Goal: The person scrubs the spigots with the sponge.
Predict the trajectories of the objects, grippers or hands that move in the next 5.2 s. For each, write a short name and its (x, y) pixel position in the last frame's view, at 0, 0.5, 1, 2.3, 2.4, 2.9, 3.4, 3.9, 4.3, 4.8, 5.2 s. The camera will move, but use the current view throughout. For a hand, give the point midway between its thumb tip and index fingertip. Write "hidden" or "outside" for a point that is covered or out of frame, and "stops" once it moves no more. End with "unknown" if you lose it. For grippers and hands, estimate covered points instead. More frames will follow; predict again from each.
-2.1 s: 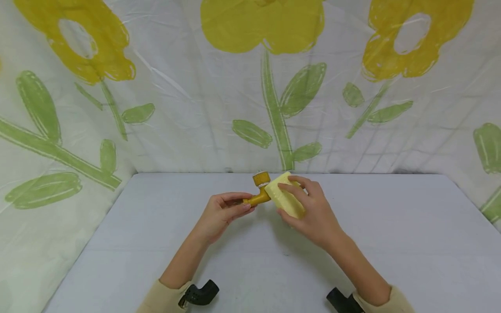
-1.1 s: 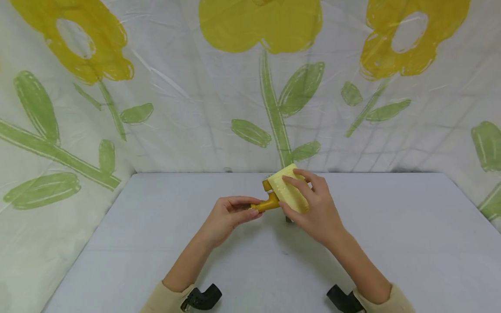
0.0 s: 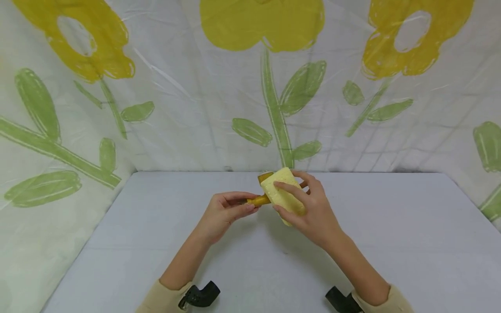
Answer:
yellow spigot: (263, 197) (265, 192) (264, 191) (263, 176) (263, 176) (264, 175) (253, 194) (252, 194) (249, 196) stops
yellow sponge: (283, 194) (287, 194) (286, 194) (272, 201) (273, 201) (274, 202) (274, 207) (271, 209) stops
left hand: (251, 202) (249, 199) (249, 198) (251, 199) (251, 199) (250, 196) (245, 189) (243, 182) (241, 179) (243, 180) (245, 182)
right hand: (273, 198) (277, 196) (277, 194) (264, 207) (263, 208) (263, 207) (264, 203) stops

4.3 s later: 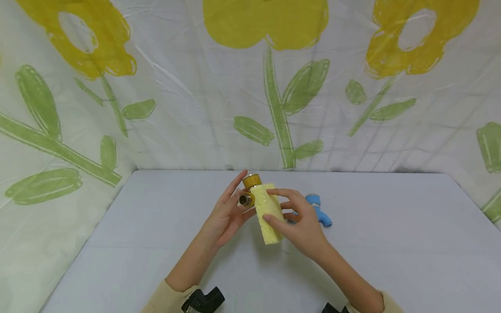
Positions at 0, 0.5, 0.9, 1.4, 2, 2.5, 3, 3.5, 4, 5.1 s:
yellow sponge: (268, 212) (269, 211) (271, 210) (274, 209) (275, 208) (275, 208) (274, 209) (278, 205) (279, 204) (295, 195)
right hand: (263, 204) (264, 202) (265, 201) (266, 202) (267, 201) (267, 201) (266, 203) (269, 201) (270, 201) (289, 187)

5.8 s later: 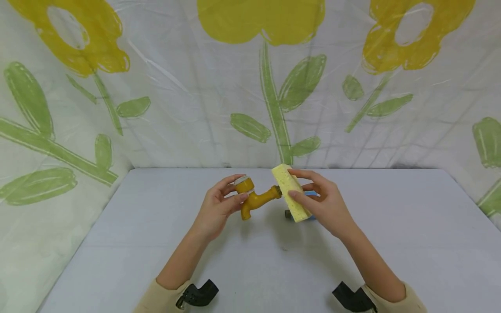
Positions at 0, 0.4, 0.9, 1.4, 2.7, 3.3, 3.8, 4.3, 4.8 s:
yellow sponge: (291, 192) (294, 191) (292, 188) (285, 192) (277, 196) stops
right hand: (286, 183) (285, 186) (282, 190) (274, 196) (266, 203) (264, 205) (265, 202) stops

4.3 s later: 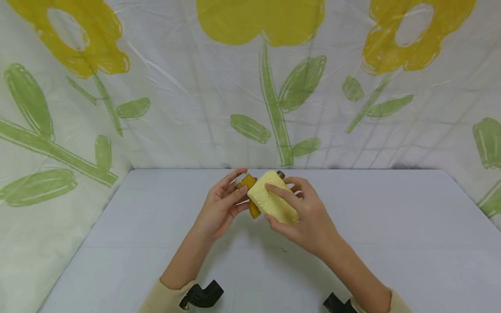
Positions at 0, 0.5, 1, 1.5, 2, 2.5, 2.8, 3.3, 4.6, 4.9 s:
yellow spigot: (251, 200) (252, 199) (251, 188) (253, 188) (255, 190) (254, 188) (254, 188) (253, 189) (254, 197) (259, 198)
yellow sponge: (272, 197) (274, 197) (274, 198) (278, 197) (281, 196) (278, 200) (279, 199) (282, 199) (279, 197) (285, 194)
right hand: (265, 204) (267, 203) (267, 204) (270, 203) (273, 202) (269, 206) (271, 205) (275, 204) (273, 205) (276, 201)

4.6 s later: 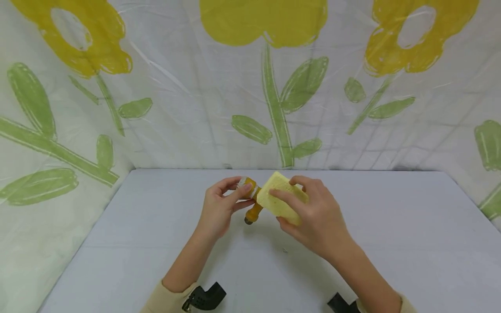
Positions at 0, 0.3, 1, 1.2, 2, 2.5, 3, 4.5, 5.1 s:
yellow spigot: (255, 197) (260, 199) (261, 199) (258, 199) (263, 201) (267, 196) (265, 192) (259, 183) (258, 182)
yellow sponge: (281, 197) (286, 195) (290, 195) (288, 200) (294, 208) (290, 194) (287, 196) (282, 198) (275, 204)
left hand: (246, 184) (247, 186) (250, 188) (253, 188) (251, 184) (249, 183) (247, 182) (238, 176) (237, 175)
right hand: (274, 205) (278, 201) (282, 201) (281, 205) (286, 197) (289, 189) (287, 188) (280, 196) (274, 202)

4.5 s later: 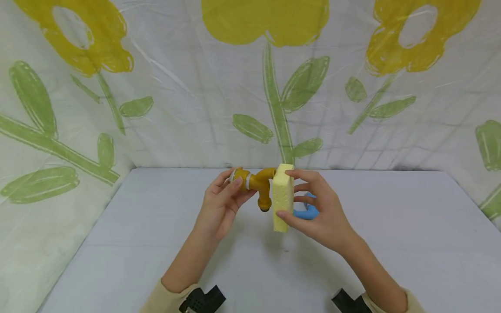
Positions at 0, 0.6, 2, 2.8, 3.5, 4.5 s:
yellow sponge: (283, 197) (275, 203) (284, 198) (278, 204) (277, 210) (278, 213)
right hand: (281, 195) (274, 201) (282, 195) (279, 202) (275, 207) (276, 208)

